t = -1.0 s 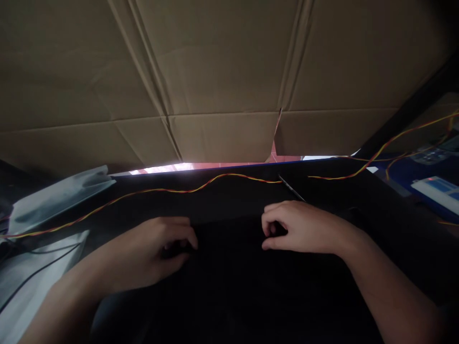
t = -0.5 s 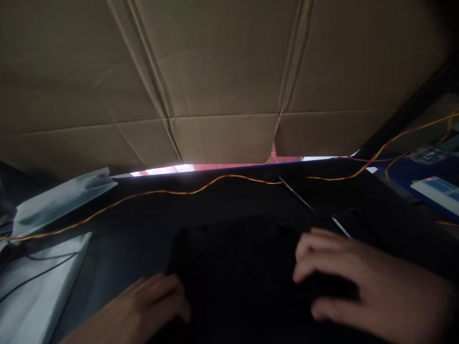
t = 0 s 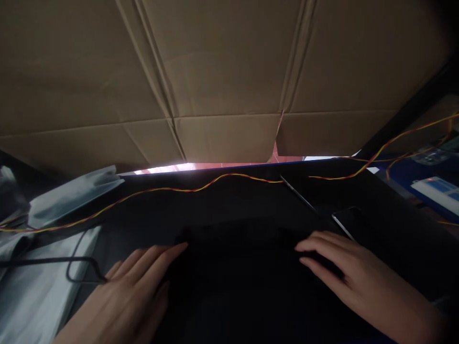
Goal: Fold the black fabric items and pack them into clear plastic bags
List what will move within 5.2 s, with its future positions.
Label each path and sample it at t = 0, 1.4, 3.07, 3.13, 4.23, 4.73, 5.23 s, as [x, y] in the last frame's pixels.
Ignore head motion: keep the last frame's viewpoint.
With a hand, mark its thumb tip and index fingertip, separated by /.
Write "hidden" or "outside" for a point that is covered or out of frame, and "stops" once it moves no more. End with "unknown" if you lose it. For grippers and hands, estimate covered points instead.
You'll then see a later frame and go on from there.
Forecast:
black fabric garment: [237, 256] [234, 262] [236, 263] [239, 263] [209, 261] [217, 259] [215, 265]
frosted plastic zip bag: [47, 287] [47, 287] [47, 287] [47, 287] [47, 287] [16, 318] [58, 336]
left hand: [164, 279]/[189, 244] [261, 254]/[261, 256] [243, 239]/[251, 238] [248, 251]/[263, 242] [211, 187]/[218, 204] [88, 301]/[100, 282] [112, 333]/[131, 306]
right hand: [306, 260]/[296, 255] [279, 253]/[273, 221] unknown

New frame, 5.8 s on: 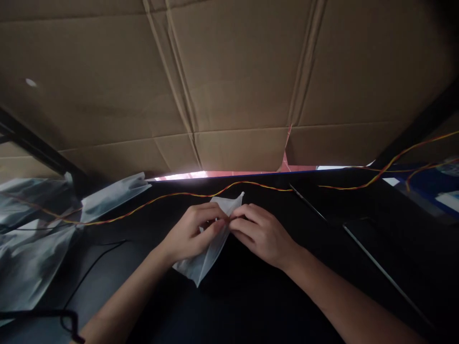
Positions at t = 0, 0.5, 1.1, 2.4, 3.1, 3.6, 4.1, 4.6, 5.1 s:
black fabric garment: [233, 260] [233, 260] [229, 250] [230, 248] [225, 253] [219, 252] [229, 250] [221, 244] [220, 242]
frosted plastic zip bag: [207, 239] [184, 239] [179, 244] [204, 230] [205, 250] [214, 242] [225, 243] [216, 242] [216, 241]
left hand: [224, 222]/[225, 234] [173, 204]/[169, 229] [192, 205]/[178, 227] [222, 227]/[231, 217] [233, 251]/[243, 214] [231, 266]/[245, 224] [248, 274]/[255, 223] [223, 271]/[235, 210] [221, 272]/[233, 208]
right hand: [232, 227]/[227, 233] [235, 232]/[226, 237] [237, 248]/[223, 235] [218, 251]/[212, 235] [210, 287]/[194, 275] [215, 267]/[205, 255] [212, 259]/[203, 243] [231, 245]/[217, 234] [236, 236]/[228, 235]

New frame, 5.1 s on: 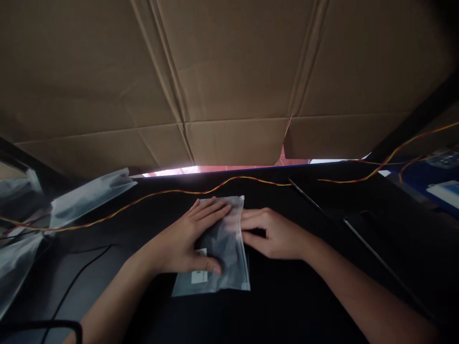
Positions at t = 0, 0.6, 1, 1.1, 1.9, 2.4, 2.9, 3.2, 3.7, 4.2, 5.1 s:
black fabric garment: [219, 246] [218, 245] [218, 257] [214, 268] [208, 287] [208, 295] [186, 255] [183, 252] hidden hidden hidden
frosted plastic zip bag: [215, 248] [215, 248] [214, 257] [210, 268] [204, 287] [203, 295] [184, 264] [182, 252] [130, 261] [81, 269] [81, 269]
left hand: [220, 277]/[231, 206] [221, 271]/[229, 205] [223, 227]/[226, 208] [225, 237]/[228, 210] [227, 229]/[228, 226] [228, 228]/[222, 238] [191, 195]/[189, 197] [221, 262]/[212, 223] unknown
right hand: [236, 237]/[227, 237] [237, 229]/[227, 219] [238, 238]/[236, 233] [233, 248]/[230, 242] [222, 253]/[230, 246] [222, 237]/[230, 243] [230, 330]/[245, 316] [232, 235]/[252, 244] [243, 214]/[258, 224] [245, 220]/[258, 228] [246, 225]/[243, 198]

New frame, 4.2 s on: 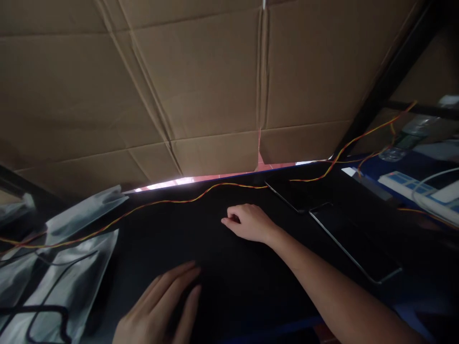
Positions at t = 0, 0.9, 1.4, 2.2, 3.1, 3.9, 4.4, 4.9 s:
frosted plastic zip bag: [72, 289] [72, 289] [72, 289] [72, 289] [72, 289] [72, 289] [140, 275] [210, 262]
right hand: [225, 220]/[236, 225] [227, 224]/[225, 202] stops

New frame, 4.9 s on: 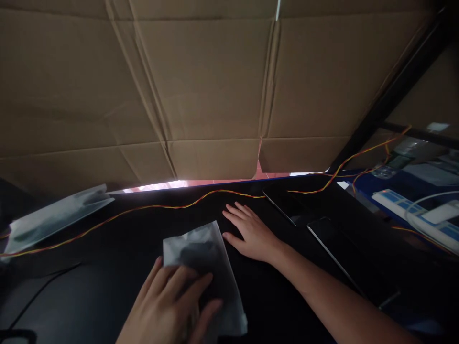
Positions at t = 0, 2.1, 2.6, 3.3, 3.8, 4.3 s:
black fabric garment: [201, 272] hidden [205, 256] [220, 267] [215, 270] [216, 257]
frosted plastic zip bag: [202, 282] [207, 236] [207, 244] [217, 266] [212, 270] [209, 257]
right hand: [225, 234]/[220, 213] [224, 242]/[227, 251] [226, 237]/[235, 245] [237, 222]/[238, 225] [241, 220]/[240, 223] [227, 241]/[231, 236]

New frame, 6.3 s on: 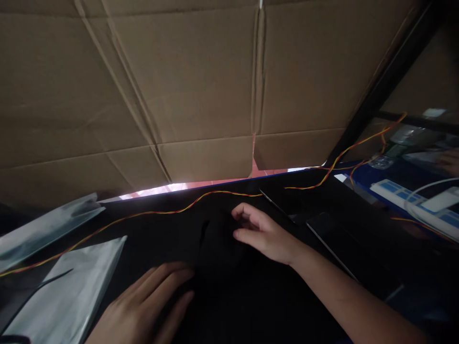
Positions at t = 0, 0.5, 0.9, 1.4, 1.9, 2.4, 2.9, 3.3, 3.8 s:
black fabric garment: [219, 244] [208, 252] [203, 252] [205, 268] [210, 258] [206, 261] [215, 275] [216, 274] [211, 270]
left hand: [182, 299]/[192, 276] [182, 269]/[181, 264] [175, 259]/[171, 262] [168, 247]/[168, 253] [172, 245]/[181, 249] [165, 290]/[185, 226] [176, 336]/[208, 248] [196, 291]/[208, 233] [183, 231]/[193, 216]
right hand: [235, 235]/[230, 223] [237, 233]/[237, 227] [245, 222]/[241, 222] [246, 303]/[253, 294] [239, 248]/[226, 222] [238, 262]/[223, 232] [250, 319]/[244, 312] [236, 233]/[225, 219] [243, 219]/[233, 207]

